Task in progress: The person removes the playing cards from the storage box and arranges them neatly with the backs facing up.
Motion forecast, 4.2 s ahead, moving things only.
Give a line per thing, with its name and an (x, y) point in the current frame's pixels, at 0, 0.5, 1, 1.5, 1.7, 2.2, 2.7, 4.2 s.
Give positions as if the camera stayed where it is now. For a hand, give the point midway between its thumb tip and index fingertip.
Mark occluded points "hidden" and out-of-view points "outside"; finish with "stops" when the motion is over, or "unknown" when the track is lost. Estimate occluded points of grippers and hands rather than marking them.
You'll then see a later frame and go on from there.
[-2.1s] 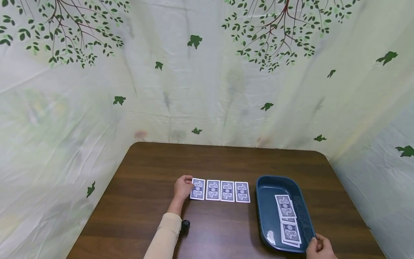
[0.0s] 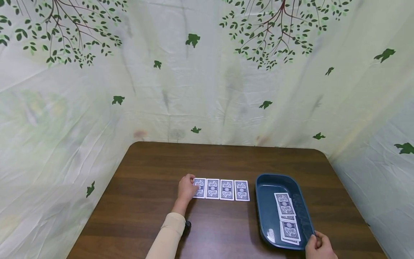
left hand: (191, 182) (203, 176) (226, 175) (252, 178) (262, 182) (275, 190) (278, 198) (276, 187)

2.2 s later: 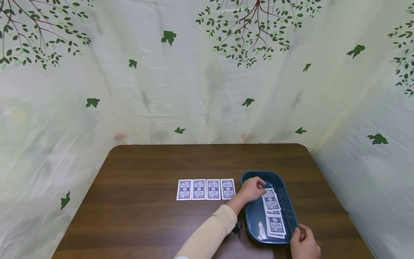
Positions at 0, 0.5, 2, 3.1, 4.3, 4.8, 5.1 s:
blue-backed playing card: (270, 199) (271, 199) (274, 196) (248, 193) (203, 187) (178, 187) (169, 188)
left hand: (259, 188) (263, 194) (261, 184) (236, 180) (192, 178) (166, 179) (157, 180)

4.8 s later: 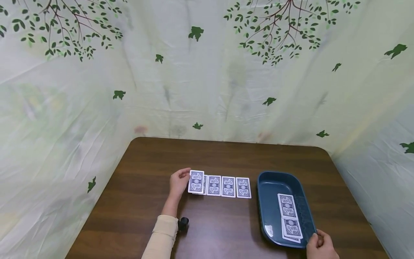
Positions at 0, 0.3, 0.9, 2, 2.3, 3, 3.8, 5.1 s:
blue-backed playing card: (196, 181) (187, 182) stops
left hand: (184, 173) (175, 173) (174, 175) (177, 176) (177, 176) (177, 177) (201, 162) (282, 194)

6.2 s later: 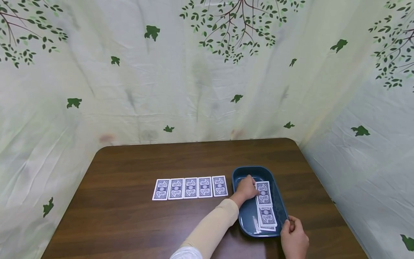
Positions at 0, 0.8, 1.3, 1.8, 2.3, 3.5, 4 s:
blue-backed playing card: (263, 193) (262, 188) (262, 187) (252, 184) (228, 185) (166, 187) (151, 188)
left hand: (251, 189) (251, 180) (251, 179) (240, 176) (217, 178) (152, 183) (137, 184)

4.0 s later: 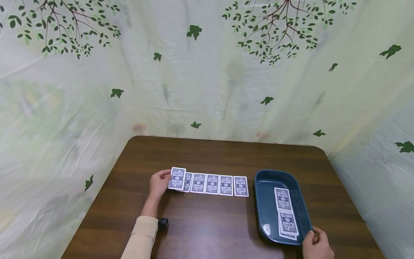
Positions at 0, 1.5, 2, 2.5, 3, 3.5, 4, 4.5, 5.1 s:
left hand: (165, 173) (161, 176) (162, 177) (162, 176) (161, 177) (162, 176) (171, 167) (218, 161) (259, 173)

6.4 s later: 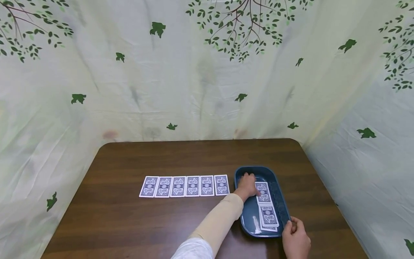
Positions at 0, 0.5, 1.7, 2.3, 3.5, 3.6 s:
blue-backed playing card: (263, 193) (265, 192) (248, 197) (229, 205) (225, 211) (225, 211)
left hand: (251, 188) (254, 185) (238, 185) (218, 193) (212, 202) (212, 202)

